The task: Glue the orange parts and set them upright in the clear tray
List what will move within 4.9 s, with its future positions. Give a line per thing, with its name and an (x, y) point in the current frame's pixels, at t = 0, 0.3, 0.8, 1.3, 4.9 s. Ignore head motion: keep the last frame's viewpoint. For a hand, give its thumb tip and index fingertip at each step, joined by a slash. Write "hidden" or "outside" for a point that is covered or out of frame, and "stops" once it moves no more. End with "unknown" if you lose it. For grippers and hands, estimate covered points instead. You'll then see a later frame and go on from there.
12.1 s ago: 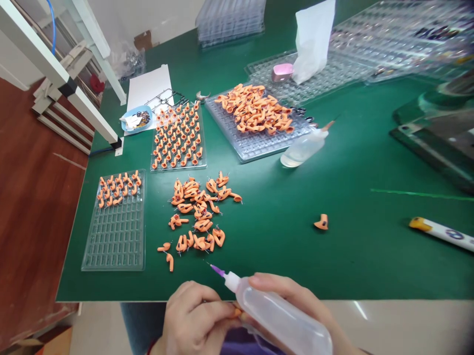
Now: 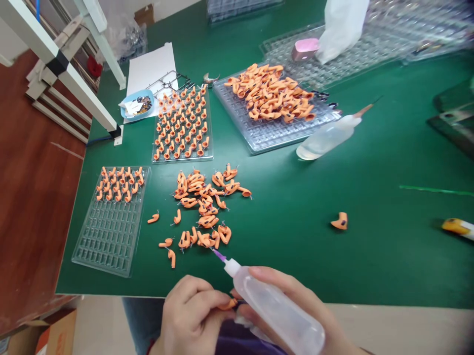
glue bottle with purple nozzle: (276, 310) (279, 312) (279, 310) (282, 315) (287, 285)
crumpled white wiping tissue: (250, 324) (254, 333) (260, 343) (261, 346) (252, 296)
orange plastic part: (229, 305) (234, 312) (236, 319) (236, 323) (135, 198)
orange plastic part: (153, 219) (153, 219) (153, 219) (153, 219) (223, 287)
left hand: (228, 299)/(232, 304) (232, 306)/(235, 311) (236, 312)/(237, 316) (236, 314)/(238, 319) (217, 306)/(231, 304)
right hand: (246, 304)/(248, 273) (253, 309)/(249, 275) (255, 309)/(248, 275) (256, 313)/(251, 277) (262, 281)/(263, 251)

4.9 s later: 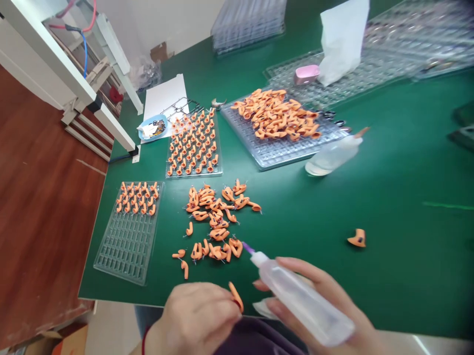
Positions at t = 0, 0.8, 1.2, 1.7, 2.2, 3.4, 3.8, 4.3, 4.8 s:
glue bottle with purple nozzle: (302, 300) (298, 314) (296, 321) (327, 328) (309, 338) (315, 344) (315, 344) (328, 341) (293, 321)
crumpled white wiping tissue: (266, 309) (266, 328) (266, 338) (277, 317) hidden hidden hidden (277, 330) (263, 334)
orange plastic part: (236, 297) (257, 328) (251, 321) (227, 292) (226, 289) (227, 295) (227, 295) (227, 296) (250, 322)
left hand: (230, 314)/(244, 313) (259, 331)/(261, 332) (259, 331)/(261, 323) (223, 295)/(231, 291) (219, 294)/(227, 287) (222, 295)/(230, 296) (222, 294)/(229, 297) (223, 296)/(230, 299) (245, 321)/(252, 320)

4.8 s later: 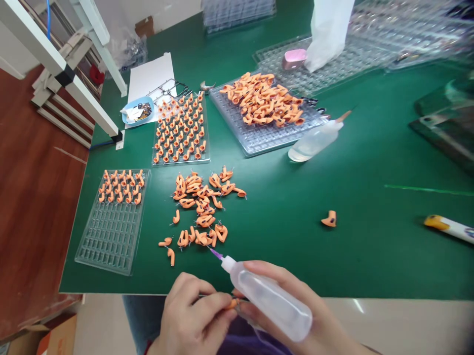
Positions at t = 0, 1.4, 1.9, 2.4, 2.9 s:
glue bottle with purple nozzle: (270, 299) hidden (283, 314) (282, 318) (283, 321)
orange plastic part: (232, 304) (240, 311) (240, 314) (238, 316) (240, 318)
left hand: (227, 303)/(233, 301) (238, 318)/(239, 311) (237, 321)/(238, 314) (236, 318)/(238, 316) (238, 319)/(241, 317)

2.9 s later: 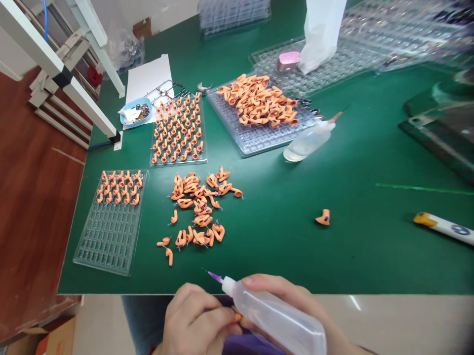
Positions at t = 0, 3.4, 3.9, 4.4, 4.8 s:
glue bottle with purple nozzle: (278, 319) hidden hidden (309, 268) (306, 253)
crumpled white wiping tissue: hidden hidden hidden (275, 281) (264, 275)
orange plastic part: (237, 317) (95, 215) (93, 215) (92, 207) (92, 207)
orange plastic part: (174, 217) (174, 217) (174, 217) (173, 219) (224, 268)
left hand: (235, 317)/(238, 315) (95, 217)/(100, 217) (92, 215)/(93, 216) (178, 223)/(175, 222) (226, 270)/(222, 273)

